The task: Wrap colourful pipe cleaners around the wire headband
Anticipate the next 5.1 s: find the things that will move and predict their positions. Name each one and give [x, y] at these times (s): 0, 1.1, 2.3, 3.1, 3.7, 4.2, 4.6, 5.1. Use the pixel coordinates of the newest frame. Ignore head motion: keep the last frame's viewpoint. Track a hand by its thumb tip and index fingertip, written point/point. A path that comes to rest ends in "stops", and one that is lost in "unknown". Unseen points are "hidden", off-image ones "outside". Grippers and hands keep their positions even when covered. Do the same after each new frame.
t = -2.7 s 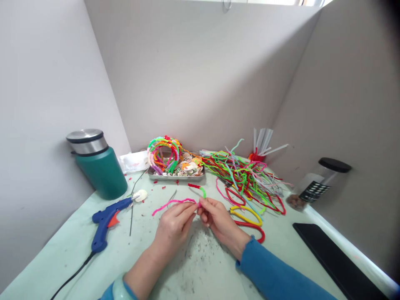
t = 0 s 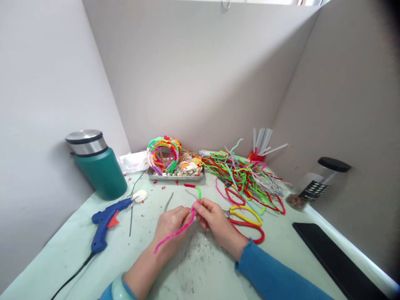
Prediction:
pink pipe cleaner: [179, 232] [182, 200] [193, 205] [191, 203] [191, 206] [191, 209] [187, 212] [198, 217]
left hand: [191, 213]/[191, 222] [191, 210]/[191, 215] [191, 210]/[195, 210] [187, 208]/[191, 206] [187, 209]/[192, 208] [188, 210]/[192, 214] [188, 208]/[186, 222] [194, 213]/[195, 220]
right hand: [196, 203]/[199, 213] [199, 202]/[201, 211] [201, 201]/[198, 210] [199, 207]/[196, 209] [197, 215]/[191, 217] [203, 205]/[195, 207] [212, 193]/[198, 203] [195, 206]/[199, 213]

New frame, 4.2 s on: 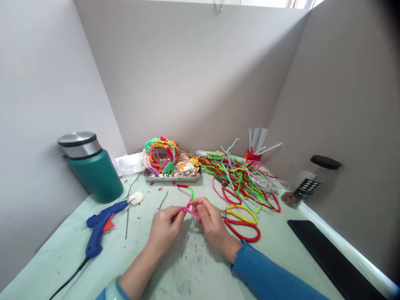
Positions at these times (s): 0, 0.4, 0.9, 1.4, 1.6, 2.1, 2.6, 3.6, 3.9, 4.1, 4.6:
wire headband with red and green wrapping: [192, 197] [190, 196] [197, 200] [195, 201] [194, 203] [192, 205] [186, 208] hidden hidden hidden [194, 195]
pink pipe cleaner: [187, 210] [183, 213] [194, 218] [175, 213] [174, 215] [174, 215] [176, 210] hidden hidden hidden [190, 204]
left hand: [184, 211]/[188, 215] [184, 209]/[182, 223] [190, 214]/[191, 220] [192, 214]/[189, 226] [192, 215]/[188, 227] [193, 215]/[187, 228] [188, 217]/[183, 227] unknown
right hand: [198, 206]/[191, 208] [208, 193]/[194, 204] [191, 206]/[195, 213] [192, 211]/[194, 217] [193, 213]/[194, 218] [193, 216]/[195, 219] [191, 221]/[191, 218] unknown

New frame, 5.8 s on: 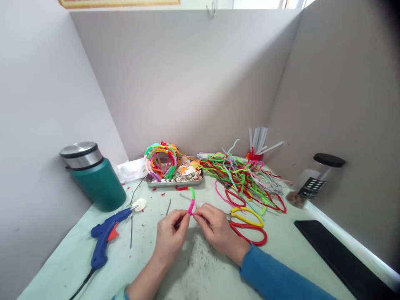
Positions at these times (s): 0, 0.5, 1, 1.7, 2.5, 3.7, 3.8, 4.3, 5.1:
wire headband with red and green wrapping: [193, 198] [193, 201] [193, 204] [195, 211] [194, 209] [201, 202] [201, 203] [192, 200] [191, 197]
left hand: [189, 216]/[192, 218] [186, 218]/[191, 219] [188, 216]/[188, 232] [189, 224]/[192, 235] [191, 224]/[190, 235] [191, 222]/[195, 219] [191, 222]/[195, 220] [188, 215]/[190, 218] [184, 214]/[189, 215]

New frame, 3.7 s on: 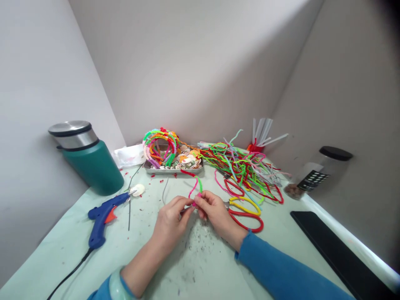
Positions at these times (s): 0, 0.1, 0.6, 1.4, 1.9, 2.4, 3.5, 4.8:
wire headband with red and green wrapping: [201, 189] [201, 190] [193, 187] [191, 184] [202, 192] [196, 190] [201, 192] [203, 189]
pink pipe cleaner: [193, 192] [191, 193] [189, 196] [188, 197] [194, 205] [189, 205] [188, 204] [192, 202]
left hand: [191, 208]/[195, 205] [191, 208]/[195, 206] [188, 202]/[190, 205] [184, 200]/[189, 201] [190, 210]/[196, 211] [188, 205]/[192, 208] [191, 203]/[187, 214] [191, 208]/[198, 205]
right hand: [196, 198]/[198, 204] [196, 199]/[198, 204] [195, 202]/[191, 202] [195, 208]/[193, 210] [197, 210]/[194, 212] [199, 200]/[197, 203] [196, 200]/[199, 206] [199, 195]/[200, 202]

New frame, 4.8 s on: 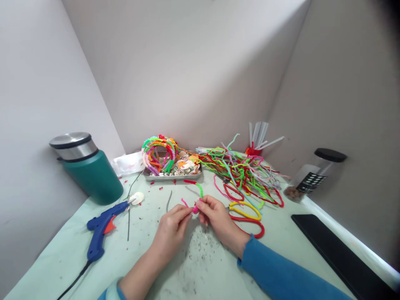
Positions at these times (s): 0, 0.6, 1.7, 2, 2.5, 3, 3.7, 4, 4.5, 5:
wire headband with red and green wrapping: [202, 195] [194, 191] [196, 198] [196, 198] [200, 199] [205, 194] [202, 196] [199, 195] [195, 190] [196, 192]
left hand: [190, 215]/[197, 212] [187, 210]/[192, 211] [188, 213]/[189, 222] [189, 212]/[185, 228] [190, 212]/[187, 226] [189, 215]/[194, 210] [191, 216]/[197, 218] [190, 213]/[194, 218] [187, 210]/[193, 209] [185, 212]/[191, 211]
right hand: [198, 202]/[199, 208] [192, 216]/[189, 216] [192, 219]/[194, 209] [196, 206]/[196, 216] [194, 207]/[197, 214] [202, 198]/[201, 207] [198, 202]/[199, 210] [197, 203]/[197, 212] [191, 216]/[192, 221] [197, 216]/[192, 217]

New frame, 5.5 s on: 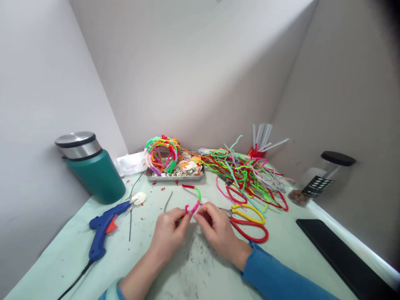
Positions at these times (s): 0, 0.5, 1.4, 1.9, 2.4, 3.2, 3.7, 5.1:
pink pipe cleaner: [192, 210] [192, 216] [197, 210] [196, 214] [196, 214] [197, 217] [194, 217] [197, 215]
left hand: [190, 214]/[189, 226] [192, 214]/[189, 231] [190, 217]/[198, 208] [192, 217]/[198, 215] [187, 221]/[195, 212] [193, 219]/[197, 218] [192, 214]/[189, 233] [193, 218]/[199, 209]
right hand: [197, 216]/[198, 220] [196, 208]/[201, 217] [203, 202]/[203, 213] [201, 204]/[202, 213] [200, 205]/[201, 216] [199, 206]/[202, 215] [198, 207]/[201, 215] [202, 204]/[203, 214]

